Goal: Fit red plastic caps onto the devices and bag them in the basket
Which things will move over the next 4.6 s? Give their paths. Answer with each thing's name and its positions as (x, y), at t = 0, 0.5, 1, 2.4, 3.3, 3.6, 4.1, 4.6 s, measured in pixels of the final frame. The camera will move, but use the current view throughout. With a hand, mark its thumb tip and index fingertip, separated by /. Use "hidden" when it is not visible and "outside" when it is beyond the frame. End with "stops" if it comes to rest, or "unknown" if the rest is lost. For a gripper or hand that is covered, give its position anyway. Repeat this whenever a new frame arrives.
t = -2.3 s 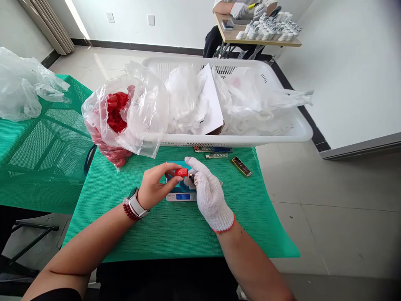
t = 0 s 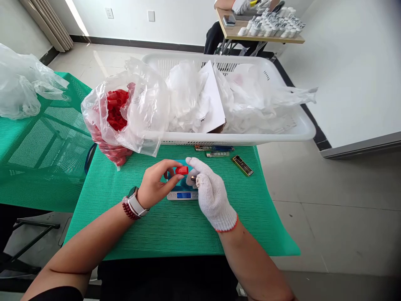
red plastic elbow cap: (182, 171) (182, 172) (186, 176) (187, 177) (185, 176) (186, 177) (185, 174) (180, 169)
left hand: (182, 174)/(183, 167) (182, 176)/(183, 169) (185, 181)/(187, 173) (184, 179)/(190, 172) (185, 182)/(185, 172) (185, 180)/(187, 173) (184, 179)/(187, 166) (182, 176)/(181, 166)

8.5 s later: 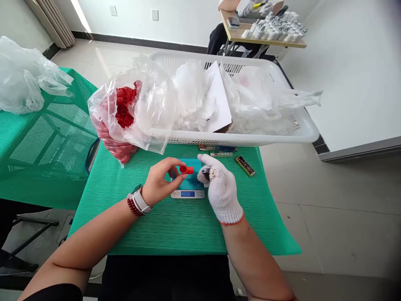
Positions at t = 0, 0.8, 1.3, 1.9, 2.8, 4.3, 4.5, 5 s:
red plastic elbow cap: (186, 170) (182, 167) (178, 164) (182, 165) (190, 176) (191, 178) (191, 178) (187, 173)
black utility knife: (206, 174) (221, 169) (244, 178) stops
left hand: (186, 174)/(185, 167) (182, 171)/(180, 165) (178, 167)/(177, 163) (182, 168)/(181, 162) (195, 182)/(190, 177) (195, 181)/(186, 181) (195, 181)/(188, 180) (190, 171)/(183, 182)
right hand: (213, 167)/(199, 157) (224, 166)/(221, 162) (229, 174)/(227, 168) (225, 175)/(218, 165) (199, 186)/(194, 183) (198, 188)/(195, 186) (196, 187)/(193, 187) (192, 187)/(185, 189)

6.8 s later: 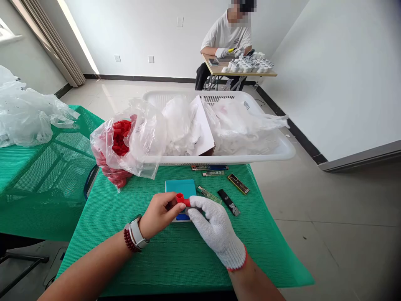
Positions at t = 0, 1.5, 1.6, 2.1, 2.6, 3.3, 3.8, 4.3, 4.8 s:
red plastic elbow cap: (182, 201) (183, 206) (183, 206) (180, 202) (183, 208) (183, 210) (185, 213) (183, 206) (180, 203)
left hand: (186, 202)/(177, 211) (186, 203)/(176, 218) (185, 202)/(176, 218) (182, 203)/(178, 215) (186, 212)/(184, 214) (187, 215)/(183, 215) (187, 217)/(184, 216) (185, 208)/(182, 213) (183, 205)/(180, 213)
right hand: (189, 208)/(182, 206) (188, 213)/(187, 213) (188, 213)/(187, 212) (186, 213)/(183, 214) (188, 212)/(187, 216) (187, 214)/(185, 216) (188, 215)/(184, 222) (188, 212)/(182, 219) (187, 216)/(178, 216)

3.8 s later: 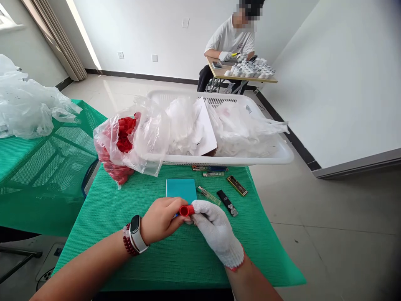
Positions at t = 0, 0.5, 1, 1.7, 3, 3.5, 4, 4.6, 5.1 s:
red plastic elbow cap: (186, 211) (184, 204) (182, 202) (182, 205) (184, 205) (183, 215) (188, 205) stops
left hand: (189, 215)/(185, 214) (186, 206)/(183, 211) (185, 203)/(181, 211) (185, 205)/(181, 214) (189, 210)/(186, 204) (185, 205)/(184, 213) (188, 204)/(185, 209) (187, 202)/(184, 208) (186, 201)/(184, 209)
right hand: (190, 213)/(185, 219) (190, 211)/(183, 217) (188, 214)/(180, 214) (190, 217)/(183, 218) (190, 211)/(179, 209) (187, 215)/(182, 218) (192, 209)/(187, 207) (192, 209)/(185, 211) (190, 210)/(187, 218)

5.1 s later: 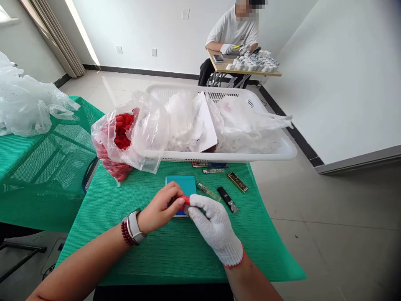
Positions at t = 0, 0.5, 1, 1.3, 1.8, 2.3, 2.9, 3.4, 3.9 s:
red plastic elbow cap: (185, 201) (184, 206) (183, 208) (185, 203) (184, 210) (185, 212) (186, 212) (186, 209) (171, 193)
left hand: (185, 198)/(184, 205) (185, 198)/(182, 209) (186, 198)/(183, 210) (189, 202)/(184, 206) (190, 204)/(182, 211) (189, 203)/(181, 215) (190, 204)/(183, 217) (193, 214)/(182, 212) (175, 191)/(173, 197)
right hand: (190, 206)/(187, 215) (188, 209)/(187, 215) (187, 209)/(186, 214) (187, 207)/(184, 213) (181, 213)/(184, 216) (183, 213)/(184, 214) (183, 214)/(188, 211) (182, 215)/(186, 212) (186, 203)/(188, 208)

